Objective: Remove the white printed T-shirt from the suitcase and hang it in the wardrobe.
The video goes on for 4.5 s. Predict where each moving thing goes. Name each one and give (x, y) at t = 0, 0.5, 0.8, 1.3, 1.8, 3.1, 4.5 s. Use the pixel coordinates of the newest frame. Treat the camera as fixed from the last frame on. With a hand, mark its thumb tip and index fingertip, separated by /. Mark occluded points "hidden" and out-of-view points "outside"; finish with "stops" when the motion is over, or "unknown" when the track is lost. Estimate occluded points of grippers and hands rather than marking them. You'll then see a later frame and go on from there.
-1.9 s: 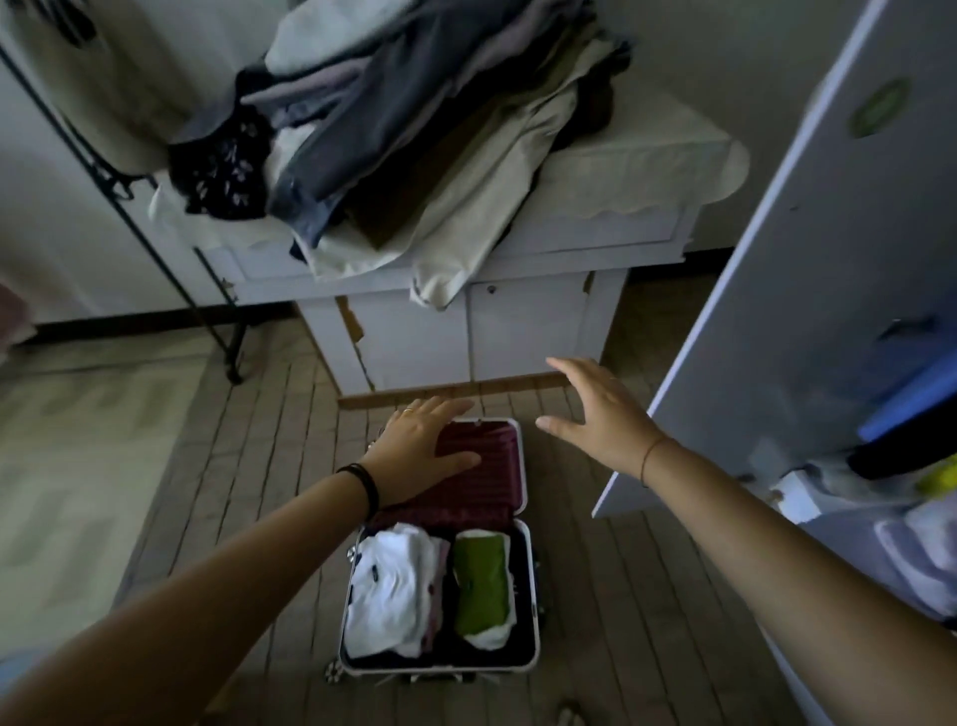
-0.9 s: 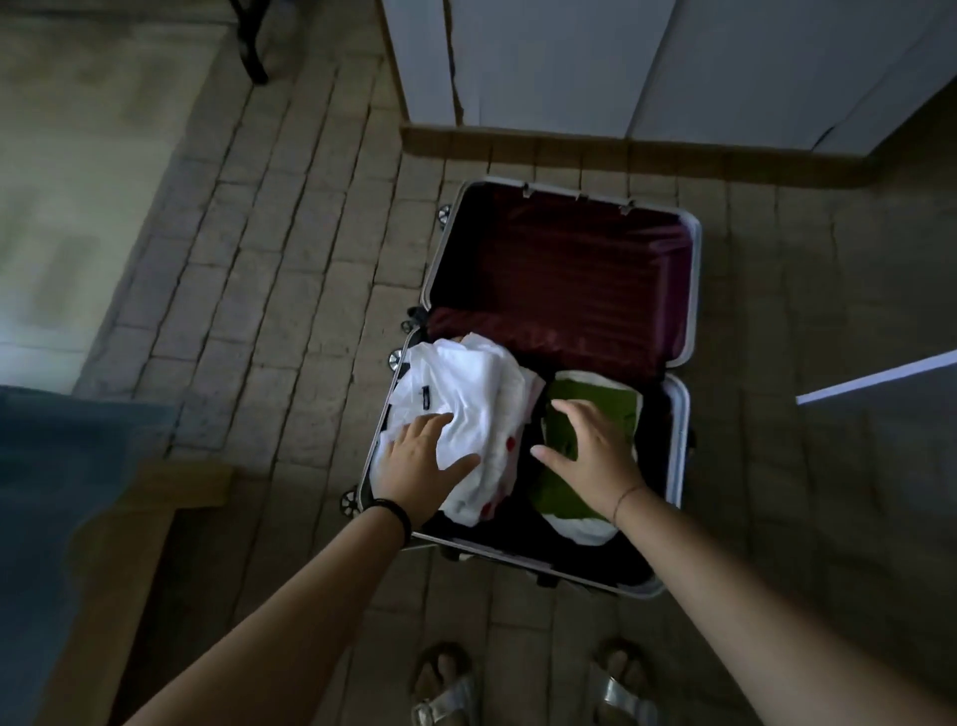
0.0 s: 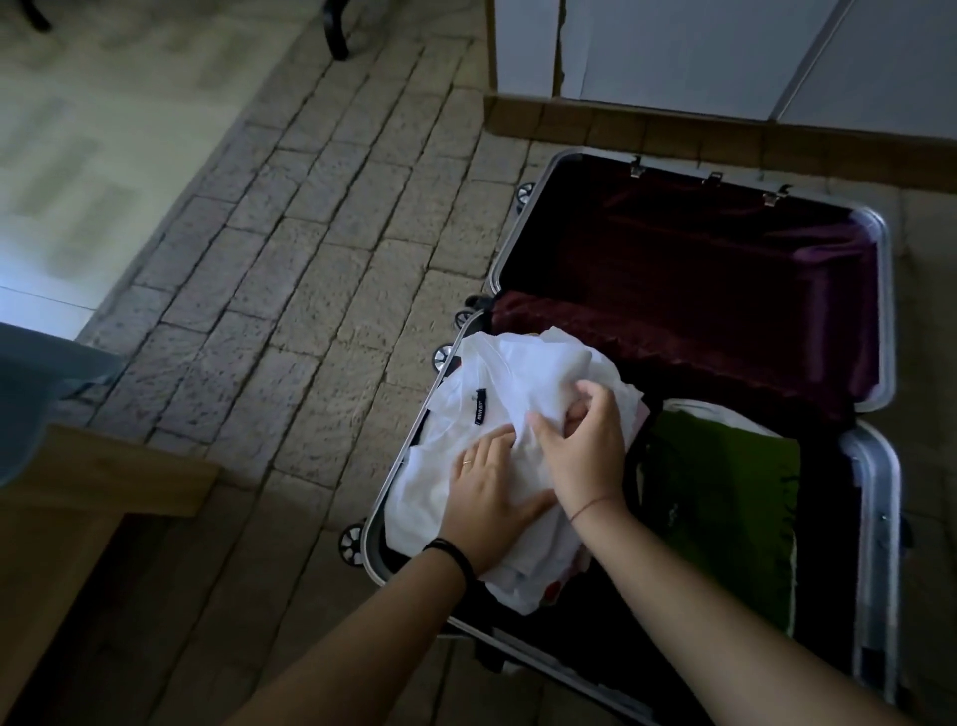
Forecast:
white T-shirt with black cat print: (508, 427) (521, 449) (546, 502) hidden hidden hidden hidden
left hand: (566, 480)/(517, 443) (559, 481)/(501, 425) (538, 460)/(475, 398) outside unknown
right hand: (528, 412)/(571, 386) (501, 407)/(533, 399) (512, 402)/(493, 399) unknown

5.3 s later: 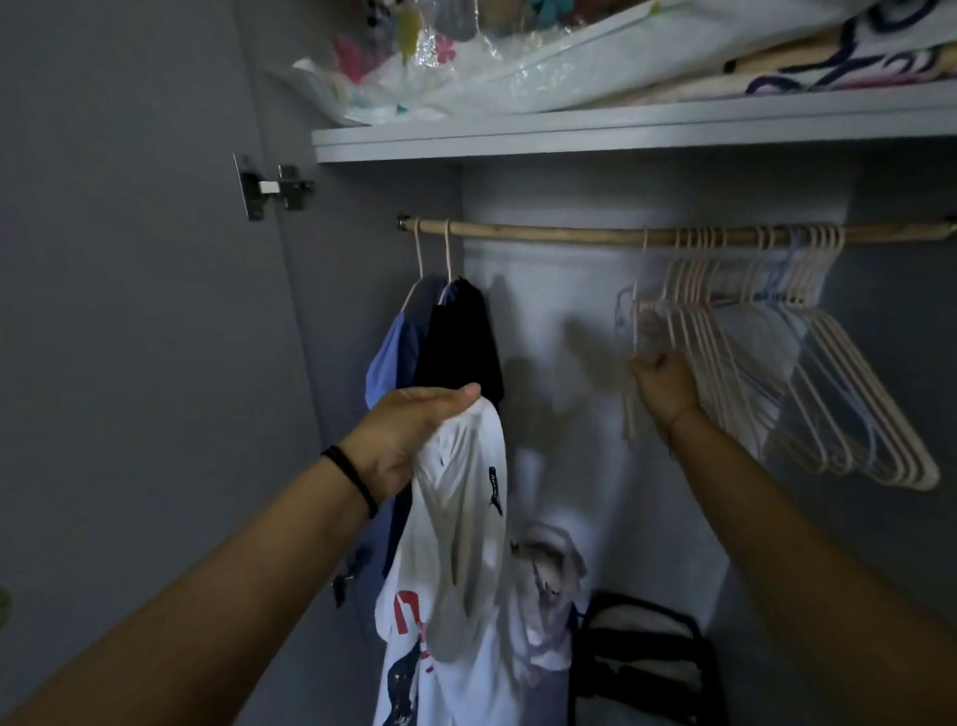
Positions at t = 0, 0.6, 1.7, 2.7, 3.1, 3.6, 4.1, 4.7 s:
white T-shirt with black cat print: (452, 576) (470, 520) (508, 648) (542, 639) (548, 629) (546, 667) (537, 642) (545, 639)
pale pink plastic hanger: (634, 337) (617, 296) (667, 370) (620, 503) (625, 511) (596, 503) (571, 466) (576, 448)
left hand: (477, 393)/(481, 405) (476, 378)/(480, 391) (515, 442)/(517, 454) (436, 425)/(437, 431) (433, 420)/(435, 434) (511, 449)/(499, 477) (492, 471)/(496, 472) (475, 438)/(483, 450)
right hand: (630, 358)/(636, 348) (621, 336)/(614, 328) (742, 345)/(706, 389) (641, 481)/(678, 549) (650, 495)/(699, 545) (574, 469)/(619, 516) (563, 424)/(579, 459) (594, 430)/(589, 442)

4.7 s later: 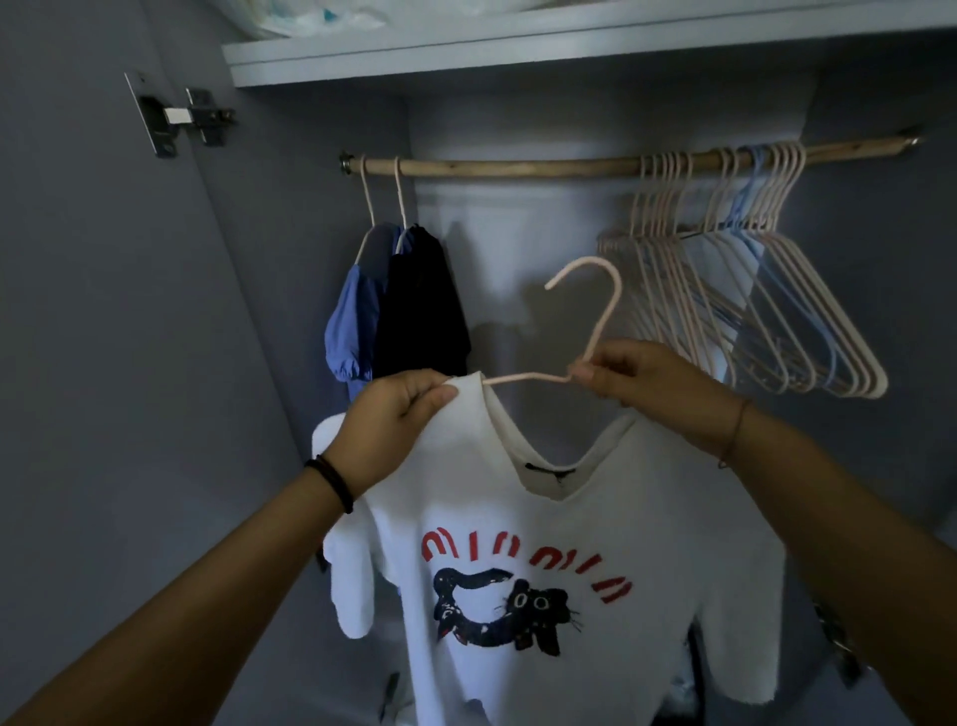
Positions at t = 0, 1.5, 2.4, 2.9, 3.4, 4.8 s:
white T-shirt with black cat print: (538, 576) (595, 556) (656, 555) (513, 368) (462, 370) (423, 524)
pale pink plastic hanger: (561, 386) (533, 364) (600, 343) (492, 193) (424, 203) (394, 299)
left hand: (451, 388)/(460, 400) (628, 395)/(628, 431) (669, 389)/(678, 402) (540, 254)/(542, 259) (458, 259)/(462, 260) outside
right hand: (574, 368)/(568, 381) (666, 470)/(656, 496) (715, 482)/(696, 478) (539, 300)/(520, 306) (453, 291)/(444, 282) outside/(185, 692)

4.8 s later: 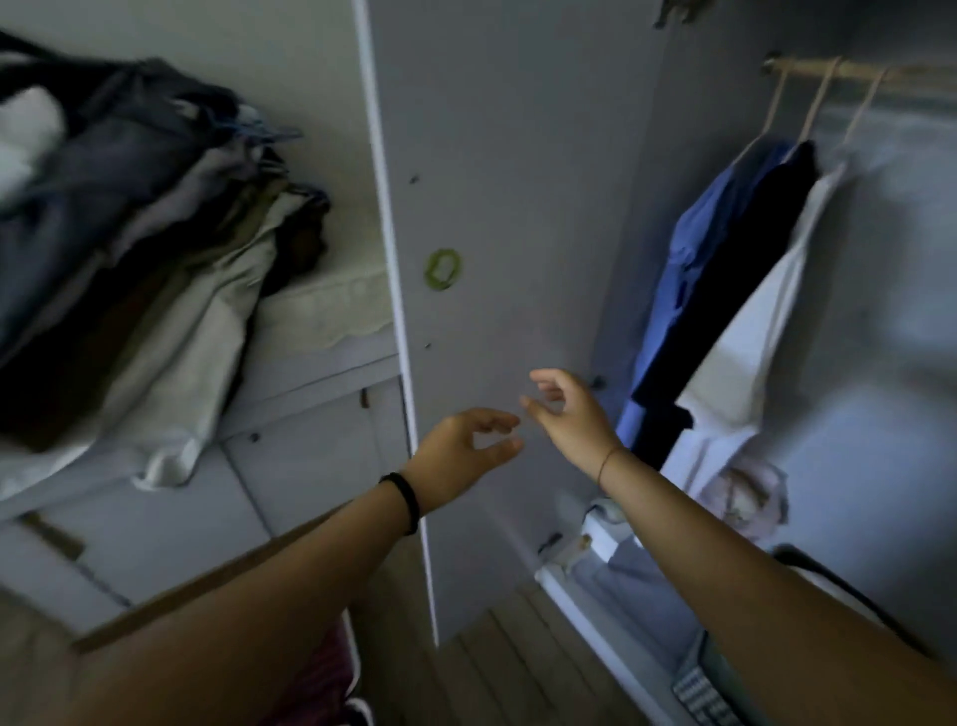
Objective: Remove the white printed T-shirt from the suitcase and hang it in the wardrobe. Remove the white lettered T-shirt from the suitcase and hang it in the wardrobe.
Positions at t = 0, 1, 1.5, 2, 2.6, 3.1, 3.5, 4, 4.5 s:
left hand: (520, 439)/(520, 421) outside outside outside outside outside outside outside outside
right hand: (523, 401)/(529, 379) outside outside outside outside outside outside outside outside

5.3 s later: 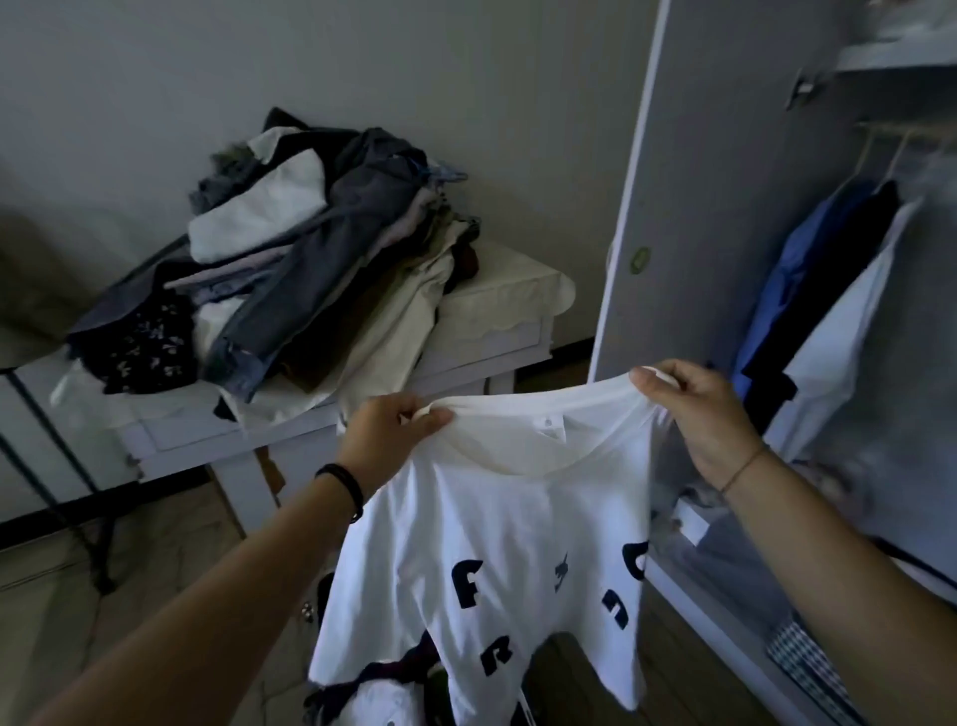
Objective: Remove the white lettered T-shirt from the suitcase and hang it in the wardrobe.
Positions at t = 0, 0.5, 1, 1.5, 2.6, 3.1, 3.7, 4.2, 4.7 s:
white T-shirt with black letters: (508, 539) (734, 506) (858, 451) outside outside outside outside (927, 322) (912, 335)
left hand: (450, 409)/(415, 435) (662, 352)/(660, 364) (788, 320)/(792, 334) (896, 262)/(884, 278) outside outside outside outside (949, 273)/(952, 281)
right hand: (631, 370)/(641, 387) (860, 394)/(859, 406) outside outside outside outside outside outside outside

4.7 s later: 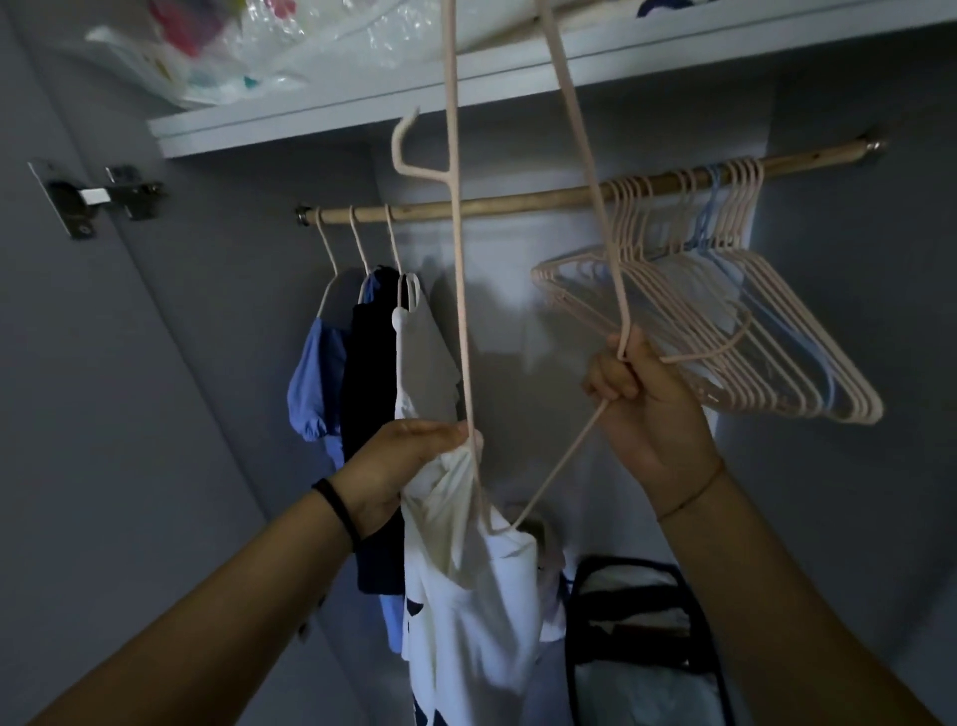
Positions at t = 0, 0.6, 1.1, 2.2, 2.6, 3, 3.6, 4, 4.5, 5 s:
white T-shirt with black letters: (471, 591) (487, 548) (520, 571) (539, 589) (542, 592) (522, 613) (462, 592) (525, 620) (637, 714) (640, 698)
pale pink plastic hanger: (568, 329) (537, 434) (584, 463) (599, 427) (594, 422) (562, 440) (466, 409) (509, 448) (595, 518) (578, 455)
left hand: (465, 432)/(475, 440) (374, 367)/(400, 375) (367, 380)/(374, 399) (389, 466)/(400, 465) (407, 460)/(390, 472) (428, 482)/(433, 487) (327, 448)/(339, 453) (379, 483)/(388, 490) (584, 564)/(603, 589) (657, 511)/(669, 513)
right hand: (630, 323)/(607, 337) (566, 426)/(568, 451) (601, 450)/(614, 474) (586, 403)/(594, 420) (579, 401)/(587, 419) (536, 423)/(546, 438) (608, 433)/(615, 465) (630, 474)/(614, 492) (712, 544)/(702, 592) (667, 570)/(646, 574)

